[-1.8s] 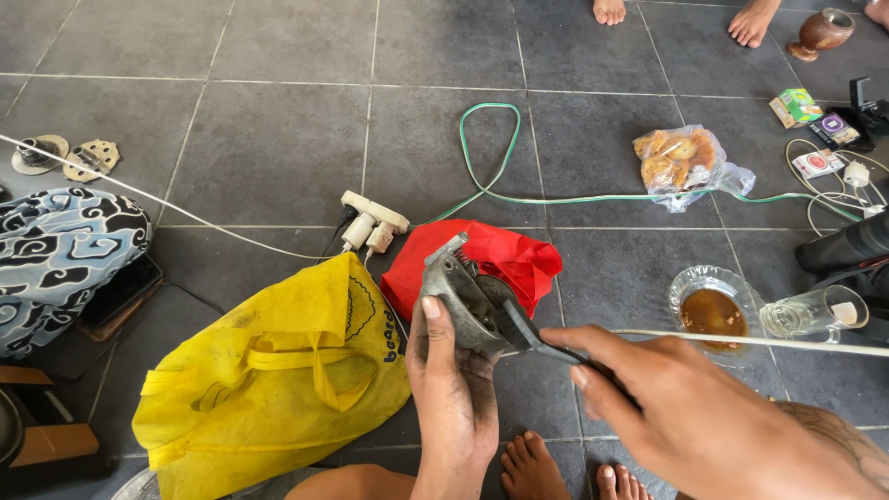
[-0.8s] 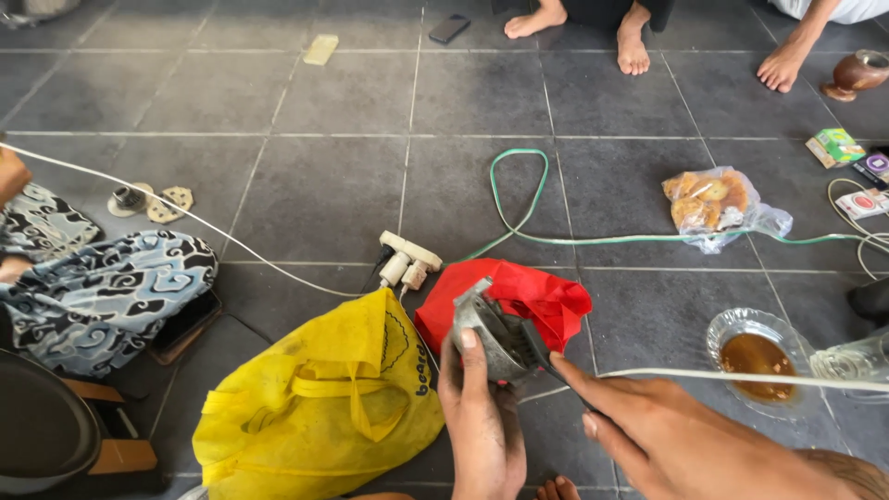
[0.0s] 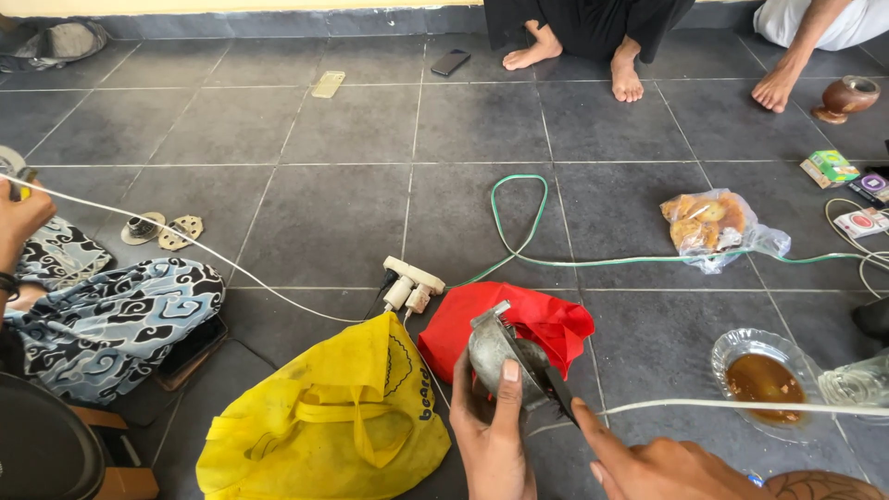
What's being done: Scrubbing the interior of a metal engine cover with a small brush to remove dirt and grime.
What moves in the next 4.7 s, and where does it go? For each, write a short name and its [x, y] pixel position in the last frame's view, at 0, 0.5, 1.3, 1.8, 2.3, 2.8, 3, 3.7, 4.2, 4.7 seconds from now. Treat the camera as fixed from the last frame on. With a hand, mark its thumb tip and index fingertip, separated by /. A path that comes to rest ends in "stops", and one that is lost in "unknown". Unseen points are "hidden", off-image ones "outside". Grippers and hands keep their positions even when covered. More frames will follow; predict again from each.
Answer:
grey metal engine cover: [506, 356] [509, 360] [514, 362] [522, 365] [523, 364] [511, 359] [508, 361] [512, 365] [511, 366] [507, 359]
small black brush: [558, 387] [557, 390] [555, 389] [558, 365] [583, 378] [596, 342] [578, 353] [580, 349] [572, 350] [568, 339]
left hand: [512, 362]/[488, 332] [514, 368]/[494, 334] [515, 370]/[496, 337] [539, 390]/[493, 336] [543, 398]/[485, 331] [482, 373]/[508, 342] [471, 367]/[491, 327] [462, 370]/[504, 341] [462, 371]/[507, 341] [457, 362]/[498, 336]
right hand: [603, 480]/[576, 406] [590, 466]/[563, 393] outside/[578, 400] outside/[572, 375] [604, 414]/[555, 351] [607, 370]/[575, 363] [608, 375]/[578, 347] [602, 369]/[580, 339] [593, 379]/[573, 343] [595, 370]/[574, 329]

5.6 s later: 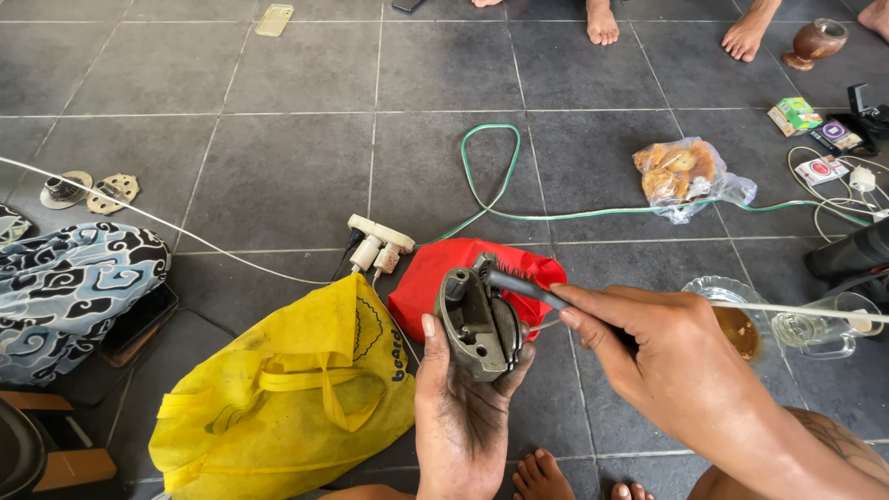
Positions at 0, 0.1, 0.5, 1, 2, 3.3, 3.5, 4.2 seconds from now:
grey metal engine cover: [478, 319] [482, 321] [487, 321] [487, 324] [484, 323] [486, 322] [482, 322] [496, 333]
small black brush: [550, 299] [547, 303] [550, 304] [550, 309] [544, 310] [549, 305] [543, 312] [581, 311]
left hand: [426, 325]/[468, 292] [429, 326]/[473, 294] [434, 326]/[482, 297] [453, 329]/[474, 291] [443, 325]/[477, 297] [441, 323]/[479, 294] [437, 321]/[477, 290] [444, 323]/[509, 308]
right hand: [570, 322]/[552, 290] [569, 326]/[549, 295] [571, 325]/[548, 295] [572, 318]/[543, 320] [562, 324]/[524, 308] [572, 317]/[536, 302] [564, 333]/[529, 294] [604, 311]/[551, 294]

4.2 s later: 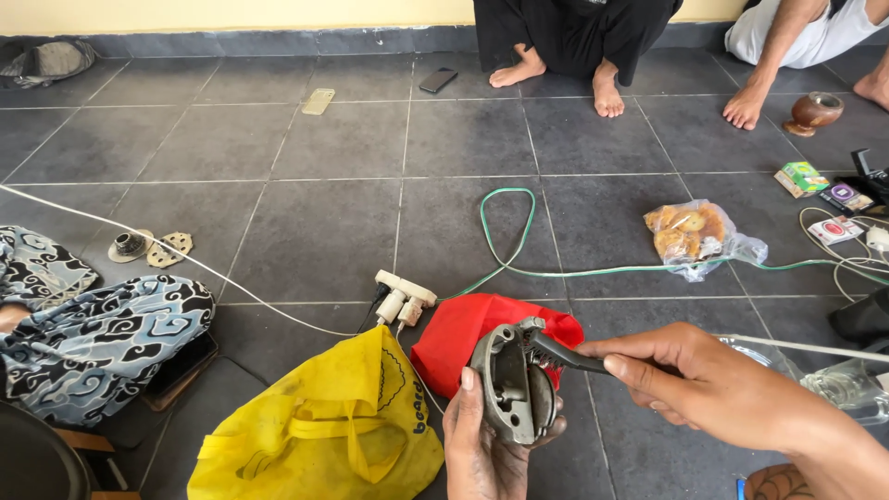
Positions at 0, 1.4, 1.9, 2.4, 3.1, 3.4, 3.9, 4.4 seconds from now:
grey metal engine cover: [513, 382] [471, 392] [486, 392] [482, 395] [490, 378] [497, 378] stops
small black brush: [589, 362] [538, 395] [543, 411] [547, 385] [554, 366] [560, 356] [567, 347] [574, 348]
left hand: [465, 372]/[524, 360] [429, 371]/[468, 364] [486, 368]/[496, 347] [448, 363]/[496, 373] [442, 363]/[500, 345] [453, 363]/[505, 341] [450, 364]/[505, 342] [453, 368]/[512, 345]
right hand: [609, 362]/[561, 347] [553, 403]/[528, 394] [568, 418]/[539, 408] [569, 394]/[548, 376] [575, 384]/[557, 355] [579, 369]/[562, 346] [586, 364]/[567, 341] [595, 361]/[572, 344]

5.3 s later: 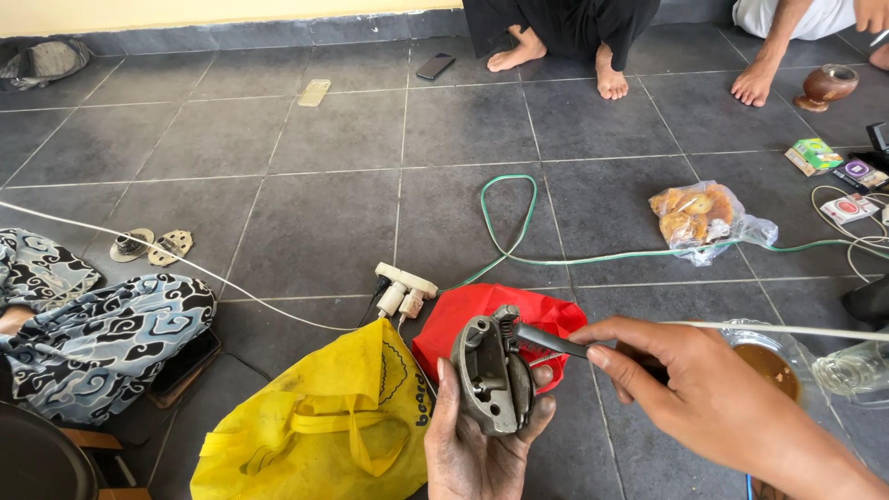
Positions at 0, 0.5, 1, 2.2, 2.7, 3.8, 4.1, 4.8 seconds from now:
grey metal engine cover: [493, 372] [489, 370] [493, 370] [517, 386] [520, 388] [512, 381] [490, 377] [430, 367]
small black brush: [574, 349] [568, 347] [570, 336] [549, 370] [565, 366] [597, 358] [555, 387] [543, 414]
left hand: [441, 365]/[501, 339] [439, 365]/[495, 339] [443, 364]/[492, 335] [515, 369]/[500, 323] [517, 372]/[506, 324] [506, 363]/[497, 323] [487, 366]/[472, 319] [431, 372]/[401, 321]
right hand: [595, 356]/[566, 343] [589, 364]/[566, 337] [597, 365]/[586, 337] [564, 391]/[546, 364] [579, 377]/[567, 359] [623, 372]/[605, 350] [587, 396]/[558, 371] [586, 436]/[532, 395]

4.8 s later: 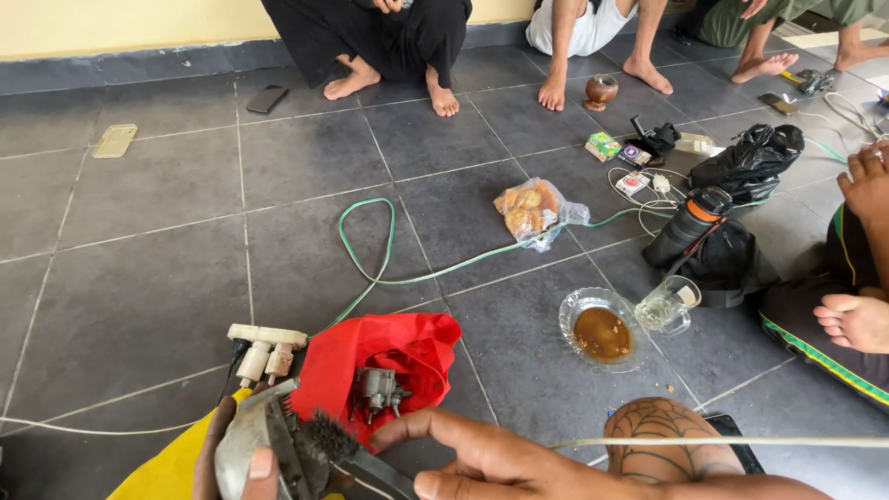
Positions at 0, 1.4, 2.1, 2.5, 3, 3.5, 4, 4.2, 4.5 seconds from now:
grey metal engine cover: [269, 447] [319, 459] [317, 466] [309, 459] [317, 464] [291, 462] [299, 458] [315, 461] [323, 456]
small black brush: [376, 471] [340, 471] [341, 473] [324, 473] [340, 480] [323, 491] [323, 482] [333, 471] [339, 467]
left hand: [264, 458]/[230, 403] [306, 444]/[312, 387] [303, 461]/[317, 398] [292, 466]/[301, 400] [301, 475]/[307, 403] [282, 472]/[288, 404] [289, 456]/[293, 402] [306, 460]/[306, 401] [310, 449]/[317, 396]
right hand: [417, 481]/[369, 449] [389, 494]/[339, 472] outside/[356, 481] outside/[341, 487] [364, 496]/[317, 490] [363, 499]/[312, 491] [377, 497]/[339, 498] [370, 493]/[338, 493] [376, 489]/[358, 493]

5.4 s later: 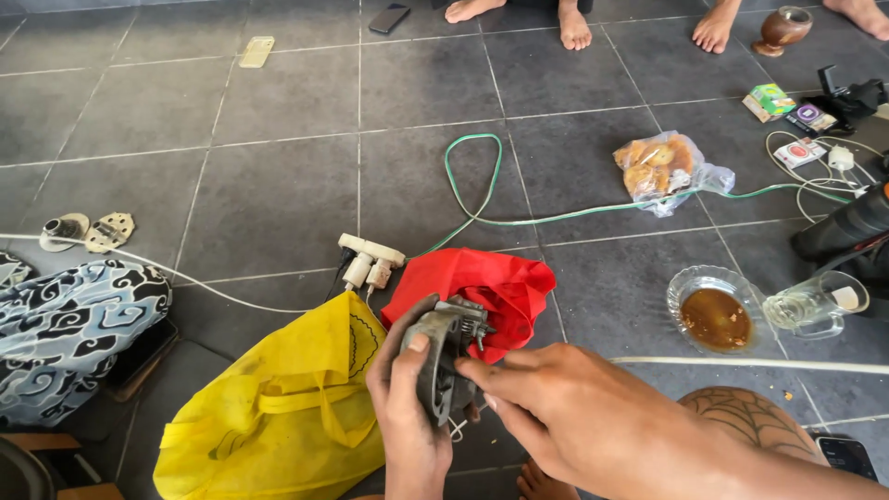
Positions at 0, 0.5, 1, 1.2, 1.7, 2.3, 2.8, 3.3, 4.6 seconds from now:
grey metal engine cover: [442, 361] [402, 344] [401, 340] [402, 339] [396, 339] [390, 341] [405, 338] [383, 339] [361, 347]
small black brush: [454, 367] [442, 371] [443, 363] [439, 359] [446, 363] [446, 377] [460, 371] [434, 374] [441, 371]
left hand: [417, 336]/[439, 300] [364, 339]/[368, 302] [364, 347]/[363, 304] [356, 346]/[365, 302] [356, 345]/[359, 305] [344, 346]/[347, 303] [372, 328]/[382, 289] [340, 335]/[375, 314] [316, 358]/[326, 316]
right hand: [485, 405]/[454, 386] [484, 418]/[441, 385] [478, 404]/[439, 366] [467, 397]/[431, 357] [476, 393]/[440, 363] [480, 408]/[430, 379] [492, 398]/[448, 366] [474, 422]/[436, 383] [488, 417]/[437, 371]

